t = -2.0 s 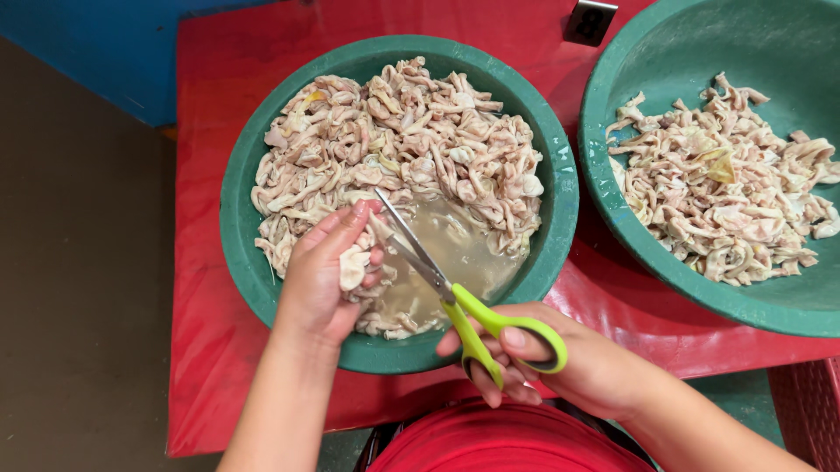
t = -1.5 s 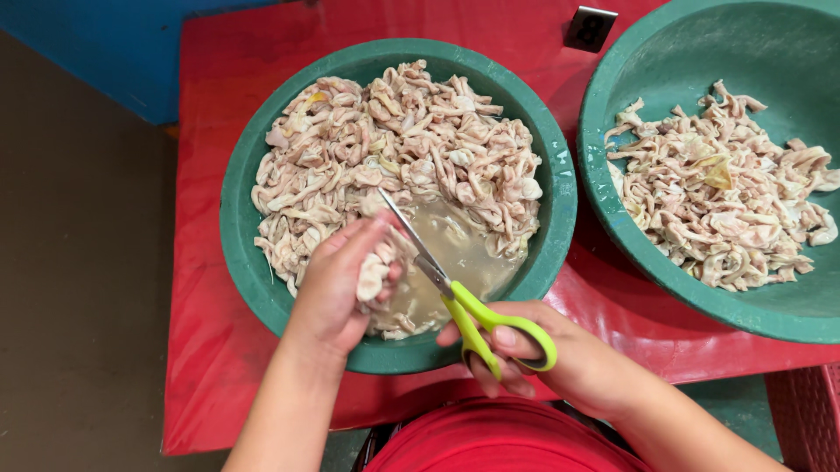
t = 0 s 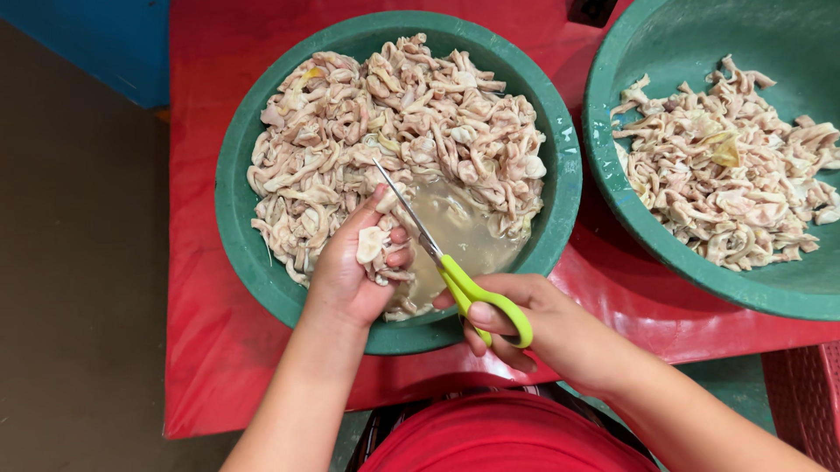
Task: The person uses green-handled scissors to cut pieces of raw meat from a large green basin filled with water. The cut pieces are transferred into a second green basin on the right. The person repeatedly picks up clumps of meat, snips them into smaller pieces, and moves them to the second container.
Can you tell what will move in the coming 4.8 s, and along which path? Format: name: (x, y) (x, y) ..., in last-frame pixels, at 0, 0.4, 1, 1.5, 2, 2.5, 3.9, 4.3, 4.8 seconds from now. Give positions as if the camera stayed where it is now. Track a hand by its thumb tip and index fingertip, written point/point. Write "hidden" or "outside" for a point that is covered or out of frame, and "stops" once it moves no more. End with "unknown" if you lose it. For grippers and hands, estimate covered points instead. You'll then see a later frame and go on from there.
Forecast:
green-handled scissors: (446, 266) (442, 254) (448, 264) (484, 250) (513, 239) (511, 241) (474, 311) (468, 301) (462, 295)
clump of pale raw meat: (378, 244) (386, 248) (374, 271) (394, 248) (391, 253) (359, 245) (365, 265) (388, 284) (392, 273)
left hand: (374, 193)/(387, 198) (385, 203)/(400, 195) (404, 230)/(406, 236) (397, 235)/(400, 231) (412, 207)/(419, 220) (378, 199)/(372, 207) (365, 219)/(386, 217) (404, 235)/(411, 246) (400, 224)/(415, 233)
right hand: (473, 308)/(441, 308) (465, 294)/(437, 298) (486, 296)/(448, 317) (503, 294)/(479, 296) (533, 284)/(503, 286) (532, 291)/(501, 288) (523, 368)/(478, 363) (516, 343)/(466, 349) (489, 353)/(468, 348)

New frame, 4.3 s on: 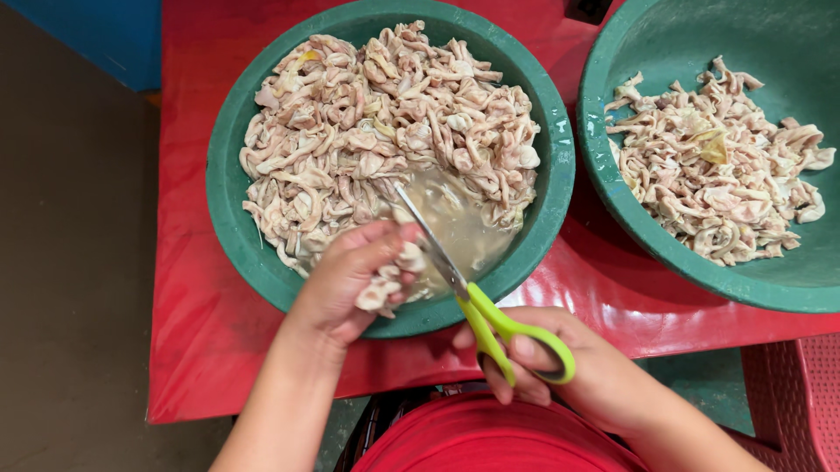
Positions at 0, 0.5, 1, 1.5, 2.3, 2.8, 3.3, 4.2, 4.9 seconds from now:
green-handled scissors: (469, 296) (462, 291) (503, 279) (516, 274) (585, 226) (818, 224) outside (539, 231) (530, 237)
clump of pale raw meat: (387, 278) (392, 267) (391, 270) (406, 272) (436, 243) (663, 129) hidden hidden hidden
left hand: (404, 229)/(411, 241) (401, 218)/(415, 227) (410, 230)/(415, 227) (439, 232)/(433, 232) (458, 194)/(456, 196) (716, 82)/(705, 87) (715, 49)/(693, 50) (458, 277)/(449, 227) (420, 234)/(422, 230)
right hand: (517, 339)/(465, 344) (488, 350)/(466, 344) (575, 305)/(492, 335) (566, 309)/(501, 327) (604, 300)/(536, 265) (821, 273)/(724, 240) outside/(757, 224) (551, 287)/(504, 266) (539, 292)/(495, 272)

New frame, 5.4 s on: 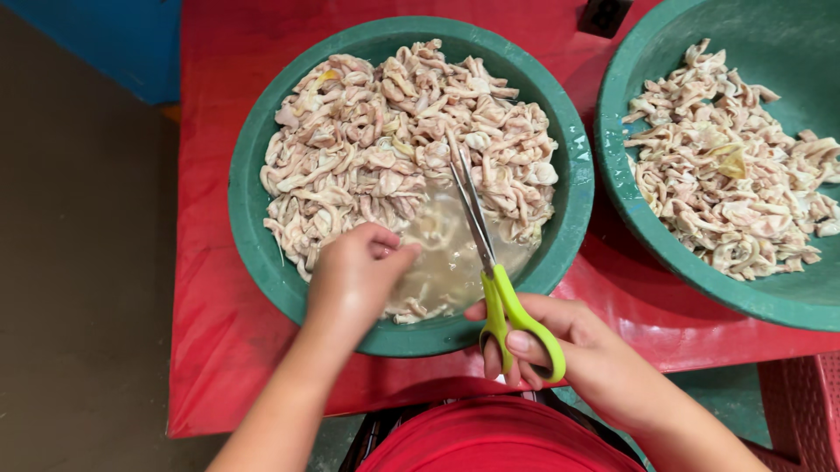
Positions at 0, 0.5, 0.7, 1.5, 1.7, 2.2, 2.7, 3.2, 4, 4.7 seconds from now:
green-handled scissors: (493, 274) (505, 274) (508, 269) (520, 269) (514, 270) (505, 276) (489, 291) (469, 338) (457, 302) (462, 304)
small strip of raw meat: hidden (423, 234) (412, 238) (443, 223) (430, 220) (392, 230) (401, 247) (382, 210) (403, 227) (408, 234)
left hand: (411, 249)/(393, 247) (414, 252)/(399, 259) (386, 253)/(387, 250) (425, 233)/(437, 222) (408, 216)/(422, 209) (383, 237)/(386, 210) (385, 239)/(402, 224) (369, 215)/(369, 188) (405, 235)/(394, 220) (413, 227)/(425, 215)
right hand: (507, 337)/(470, 316) (518, 339)/(479, 316) (521, 334)/(481, 311) (530, 331)/(491, 308) (526, 335)/(488, 312) (519, 340)/(481, 321) (509, 361)/(469, 342) (514, 414)/(459, 390) (510, 345)/(444, 355) (515, 347)/(444, 356)

